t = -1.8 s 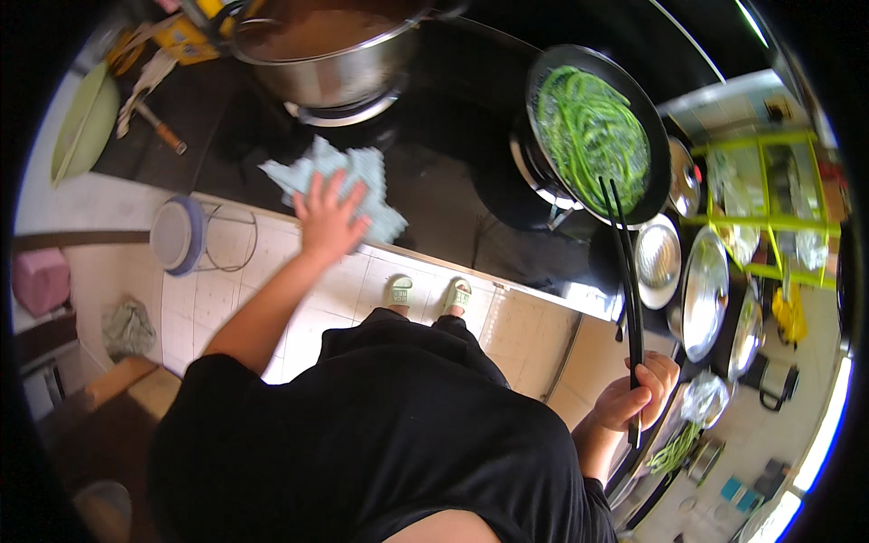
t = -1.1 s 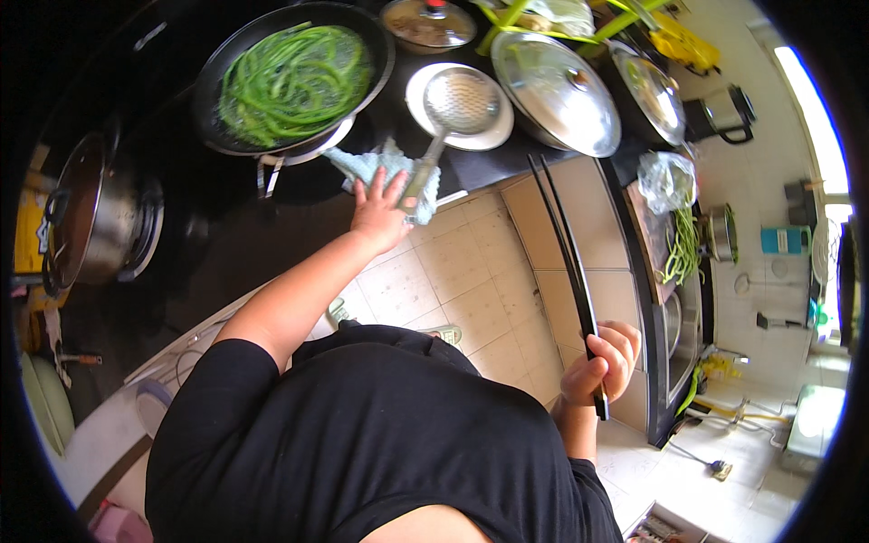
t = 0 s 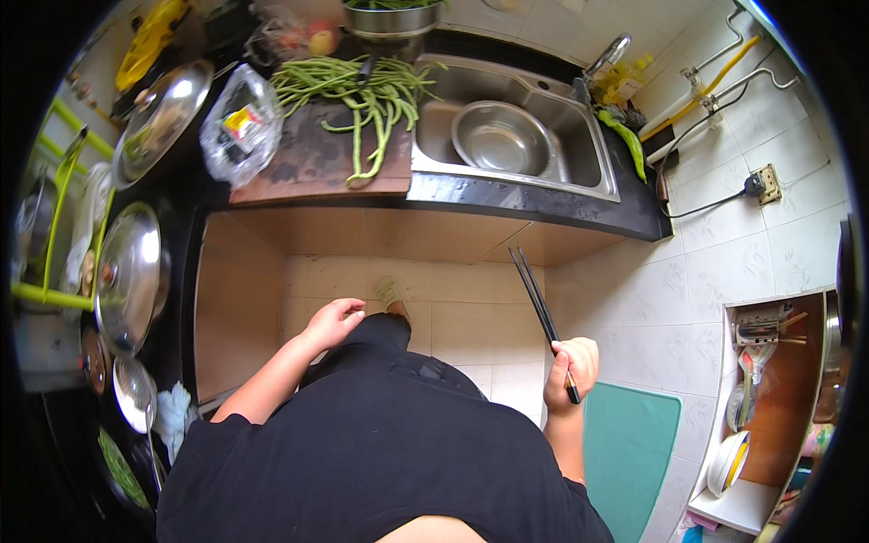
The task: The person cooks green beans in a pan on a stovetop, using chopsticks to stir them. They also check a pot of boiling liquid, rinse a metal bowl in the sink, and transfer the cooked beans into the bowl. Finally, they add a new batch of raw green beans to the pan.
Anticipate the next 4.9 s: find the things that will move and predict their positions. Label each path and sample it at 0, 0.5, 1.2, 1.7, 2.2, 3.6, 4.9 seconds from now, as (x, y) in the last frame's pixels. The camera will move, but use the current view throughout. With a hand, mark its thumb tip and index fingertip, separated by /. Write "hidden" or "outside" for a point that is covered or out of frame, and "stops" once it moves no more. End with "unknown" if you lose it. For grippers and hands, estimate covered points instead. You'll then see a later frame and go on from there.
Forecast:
pair of long black chopsticks: (545, 320) (643, 235) (540, 143) (537, 136) (557, 103) (581, 95) (624, 129)
left hand: (363, 315)/(363, 305) (479, 163)/(481, 166) (454, 172)/(451, 179) (456, 169)/(447, 175) (468, 169)/(459, 176) (468, 144)/(466, 146) (477, 169)/(465, 156)
right hand: (562, 350)/(559, 346) (631, 219)/(628, 221) (538, 146)/(545, 156) (539, 144)/(545, 147) (550, 107)/(556, 115) (577, 101)/(577, 92) (609, 123)/(604, 117)

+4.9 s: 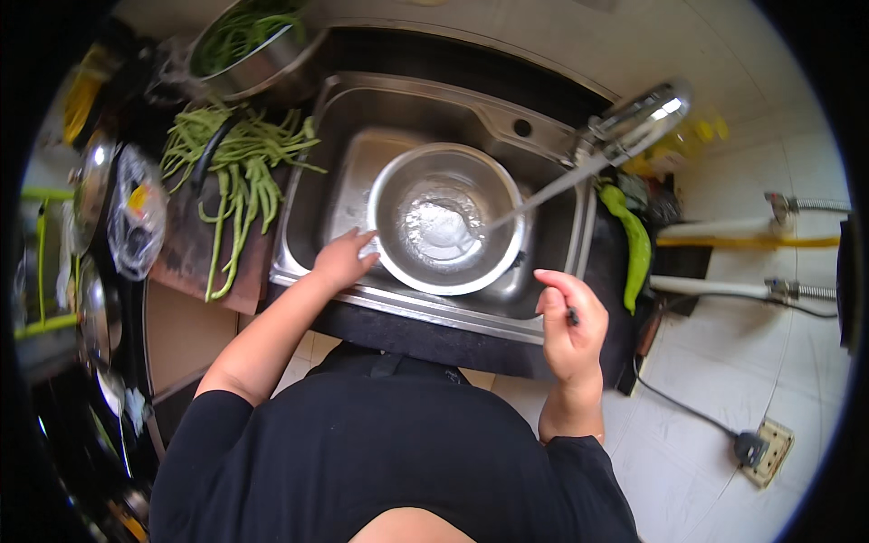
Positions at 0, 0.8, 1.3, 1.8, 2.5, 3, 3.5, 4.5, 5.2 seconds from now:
pair of long black chopsticks: (570, 316) (234, 362) (169, 430) (143, 426) (100, 412) (97, 416) (108, 452) (91, 432) (90, 413)
stainless steel bowl: (445, 219) (362, 299) (362, 299) hidden hidden hidden hidden hidden hidden
left hand: (377, 256)/(375, 228) (241, 417)/(231, 400) (250, 478)/(243, 471) (241, 497)/(237, 490) (180, 483)/(178, 477) (158, 470)/(155, 463) (164, 481)/(161, 475) stops
right hand: (549, 293)/(544, 279) (225, 355)/(230, 332) (147, 418)/(156, 415) (119, 402)/(130, 411) (86, 390)/(92, 399) (83, 409)/(92, 411) (106, 450)/(107, 451) (88, 430)/(90, 428) (87, 412)/(89, 409)

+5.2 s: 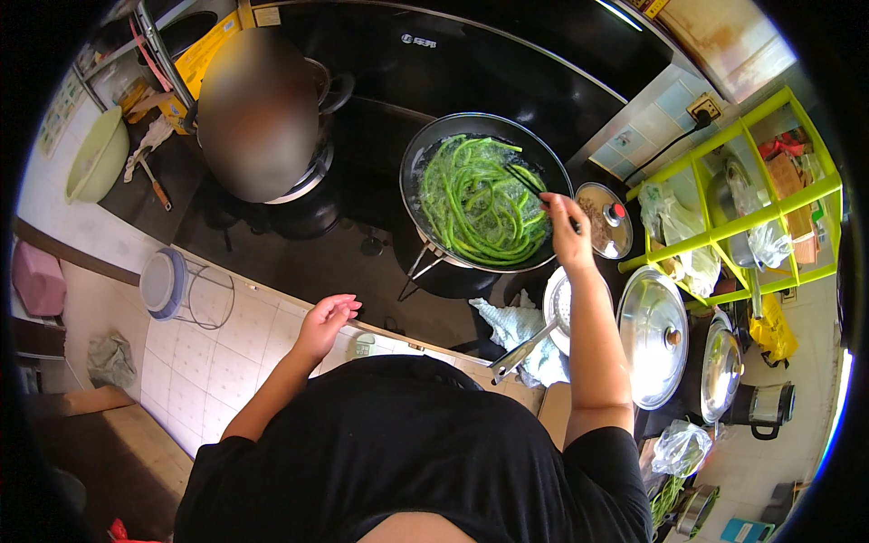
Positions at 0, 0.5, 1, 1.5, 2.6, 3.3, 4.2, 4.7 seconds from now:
pair of long black chopsticks: (540, 195) (545, 236) (525, 269) (539, 270) (510, 225) (594, 290) (565, 324) (551, 358)
left hand: (345, 306)/(353, 297) (350, 309)/(356, 298) (353, 305)/(360, 295) (357, 304)/(365, 295) (349, 304)/(357, 293) (347, 306)/(354, 296) (372, 289)/(378, 278) (351, 292)/(361, 277)
right hand: (553, 199)/(544, 197) (553, 238)/(549, 234) (544, 274)/(538, 271) (557, 266)/(552, 269) (520, 227)/(515, 227) (589, 277)/(580, 272) (569, 353)/(569, 340) (535, 413)/(545, 396)

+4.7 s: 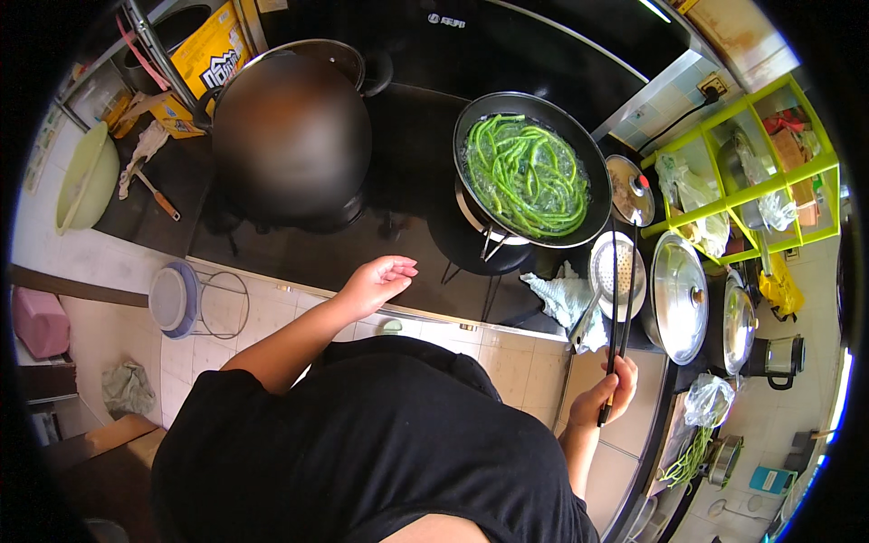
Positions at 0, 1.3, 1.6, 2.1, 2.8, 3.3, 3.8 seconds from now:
pair of long black chopsticks: (619, 326) (537, 298) (452, 212) (341, 84) (293, 86) (279, 102) (304, 77)
glass pot lid with black handle: (291, 84) (288, 86) (268, 35) (210, 51) (205, 57) (199, 61) (196, 59)
left hand: (407, 282)/(413, 265) (286, 62)/(288, 60) (230, 28)/(238, 28) (179, 62)/(185, 64) (175, 62)/(183, 62) (171, 61)/(178, 65) (169, 63)/(176, 65)
right hand: (612, 377)/(616, 361) (546, 421)/(545, 384) (494, 317)/(486, 276) (350, 64)/(361, 61) (300, 77)/(303, 71) (284, 84)/(282, 93) (312, 67)/(317, 65)

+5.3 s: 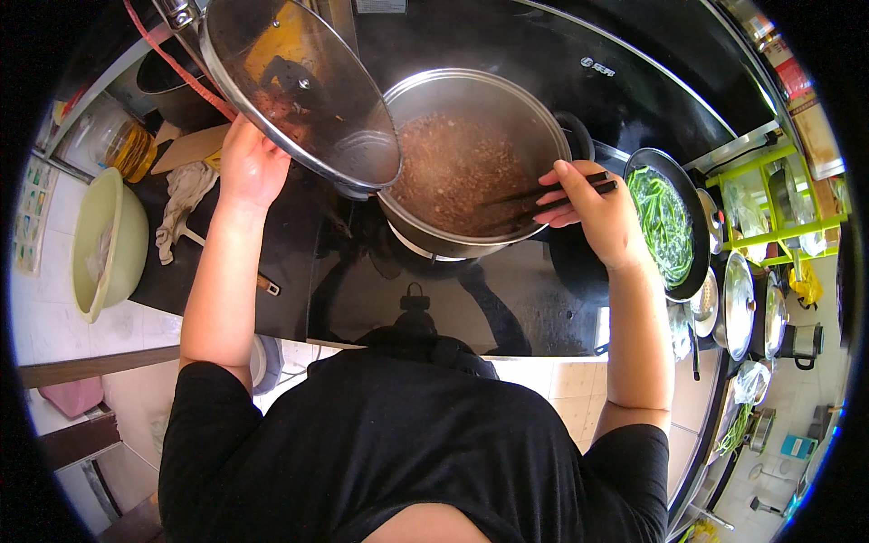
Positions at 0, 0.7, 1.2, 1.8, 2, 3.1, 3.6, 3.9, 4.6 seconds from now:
pair of long black chopsticks: (546, 201) (562, 174) (500, 199) (520, 222) (528, 218) (571, 255) (664, 298) (658, 318) (649, 329)
glass pot lid with black handle: (301, 90) (294, 99) (289, 103) (286, 97) (284, 97) (358, 73) (500, 144) (482, 158) (485, 154)
left hand: (252, 105)/(272, 90) (251, 98)/(271, 85) (248, 104)/(265, 95) (242, 103)/(266, 88) (246, 106)/(265, 93) (285, 66)/(309, 63) (496, 97)/(497, 85) (494, 114)/(491, 109) (497, 109)/(492, 106)
right hand: (560, 162)/(549, 182) (570, 161)/(566, 161) (542, 170)/(524, 180) (621, 239)/(591, 237) (645, 261)/(619, 252) (608, 279)/(599, 271) (678, 376)/(676, 350) (669, 391)/(664, 368) (663, 386)/(657, 364)

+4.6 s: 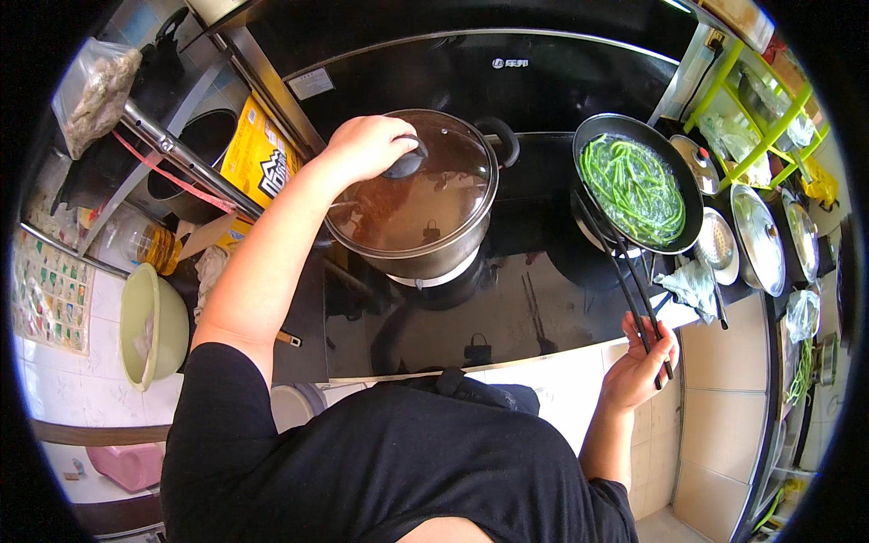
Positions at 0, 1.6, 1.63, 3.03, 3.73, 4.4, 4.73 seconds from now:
pair of long black chopsticks: (635, 288) (764, 470) (760, 480) (770, 499) (760, 466) (795, 461) (798, 468)
stainless steel bowl: hidden (773, 446) (773, 446) (773, 446) (761, 448) (792, 442) (801, 427)
glass pot lid with black handle: (407, 182) (472, 206) stops
left hand: (410, 141)/(411, 141) (667, 413)/(665, 404) (673, 420)/(671, 411) (780, 437)/(778, 435) (757, 439)/(756, 432) (784, 433)/(786, 424) (793, 427)/(792, 417)
right hand: (670, 343)/(658, 322) (753, 519)/(755, 505) (747, 528)/(748, 516) (786, 478)/(785, 476) (758, 469)/(757, 470) (791, 462)/(792, 460) (807, 435)/(807, 436)

